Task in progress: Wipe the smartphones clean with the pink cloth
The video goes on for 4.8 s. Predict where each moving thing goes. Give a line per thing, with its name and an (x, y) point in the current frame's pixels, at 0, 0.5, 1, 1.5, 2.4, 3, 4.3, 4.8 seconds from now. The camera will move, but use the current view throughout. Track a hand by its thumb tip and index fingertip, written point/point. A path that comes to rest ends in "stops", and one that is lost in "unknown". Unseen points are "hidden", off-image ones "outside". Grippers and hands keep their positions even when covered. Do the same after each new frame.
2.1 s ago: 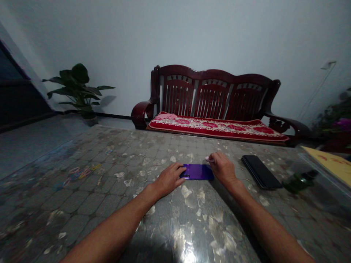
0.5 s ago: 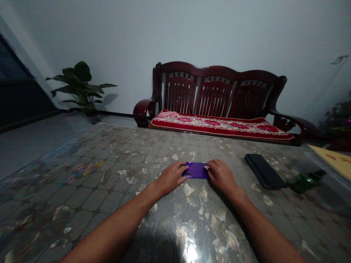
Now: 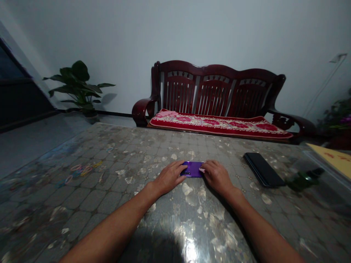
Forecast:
small pink cloth: (202, 169) (198, 174) (198, 174) (195, 176) (206, 172) (206, 173) (198, 171) (199, 170)
right hand: (204, 170)/(201, 171) (200, 175)/(196, 174) (200, 175)/(196, 175) (196, 175)/(193, 176) (209, 173)/(206, 174) (210, 174)/(206, 175) (202, 171)/(195, 170) (202, 171)/(196, 170)

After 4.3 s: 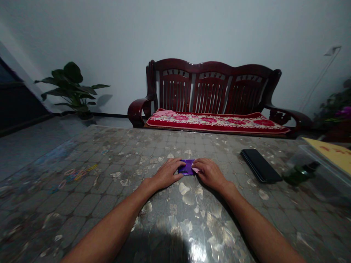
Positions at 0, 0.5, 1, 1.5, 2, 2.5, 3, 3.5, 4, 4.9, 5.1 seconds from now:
small pink cloth: (195, 169) (196, 169) (197, 169) (199, 169) (200, 168) (204, 166) (201, 161) (197, 168) (195, 166) (194, 155) (195, 162)
left hand: (181, 175)/(185, 166) (181, 176)/(184, 168) (181, 175)/(184, 169) (180, 175)/(183, 169) (180, 175)/(183, 170) (180, 174)/(182, 168) (185, 180)/(182, 168) (187, 180)/(187, 173) (188, 180)/(189, 178) stops
right hand: (199, 170)/(192, 168) (199, 170)/(193, 169) (200, 169)/(195, 169) (203, 169)/(198, 169) (203, 169)/(199, 169) (206, 166)/(201, 166) (203, 161)/(198, 160) (200, 169)/(194, 169) (199, 167)/(193, 167) (198, 156)/(192, 156) (198, 163)/(192, 162)

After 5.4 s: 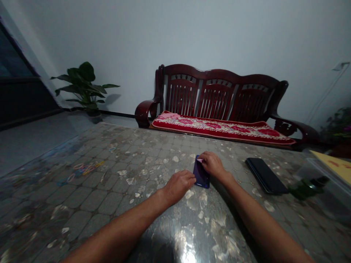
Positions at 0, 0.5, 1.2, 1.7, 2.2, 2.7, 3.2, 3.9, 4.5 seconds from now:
small pink cloth: (200, 160) (199, 159) (199, 162) (202, 166) (200, 168) (199, 171) (199, 168) (203, 167) (204, 171)
right hand: (204, 161)/(198, 161) (203, 161)/(197, 161) (204, 164)/(196, 163) (206, 167)/(197, 166) (203, 169)/(195, 167) (203, 172)/(195, 170) (204, 168)/(196, 168) (208, 168)/(200, 167) (208, 172)/(200, 172)

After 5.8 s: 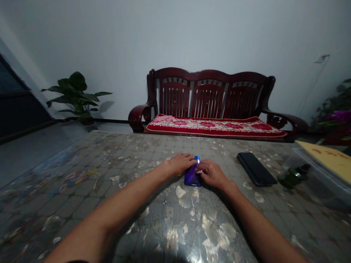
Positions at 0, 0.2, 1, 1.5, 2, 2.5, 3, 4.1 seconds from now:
small pink cloth: (199, 172) (199, 171) (204, 166) (204, 168) (198, 171) (197, 170) (198, 169) (205, 165)
left hand: (184, 170)/(197, 166) (184, 168)/(200, 164) (178, 177)/(181, 163) (183, 182)/(180, 167) (180, 183)/(181, 168) (180, 184)/(181, 165) (180, 185)/(180, 164) (180, 182)/(181, 164)
right hand: (204, 173)/(196, 174) (203, 173)/(196, 174) (208, 169)/(201, 168) (207, 170)/(201, 169) (201, 172)/(197, 171) (200, 170)/(198, 170) (201, 169)/(199, 169) (209, 165)/(204, 165)

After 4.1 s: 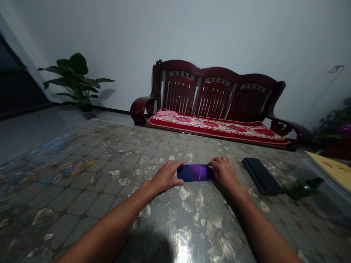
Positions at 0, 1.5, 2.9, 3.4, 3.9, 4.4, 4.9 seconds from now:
purple smartphone: (195, 172) (195, 172) (194, 172) (194, 173) (194, 173) (191, 174) (186, 174)
small pink cloth: (210, 167) (207, 162) (205, 165) (202, 167) (198, 168) (194, 170) (186, 167)
right hand: (214, 168)/(208, 167) (210, 164)/(206, 166) (209, 164)/(205, 167) (204, 165)/(201, 167) (200, 169)/(196, 169) (195, 169)/(192, 169) (188, 167)/(184, 168)

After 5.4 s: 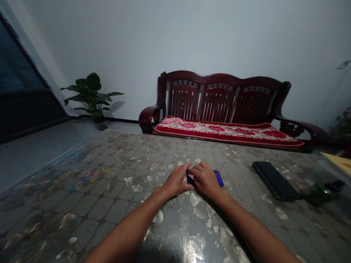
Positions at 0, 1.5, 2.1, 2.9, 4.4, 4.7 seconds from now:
small pink cloth: (190, 175) (202, 186) (208, 184) (215, 182) (212, 183) (211, 184)
right hand: (193, 175)/(189, 176) (206, 186)/(201, 187) (212, 184)/(208, 184) (218, 182)/(213, 182) (215, 185)/(211, 184) (215, 185)/(211, 185)

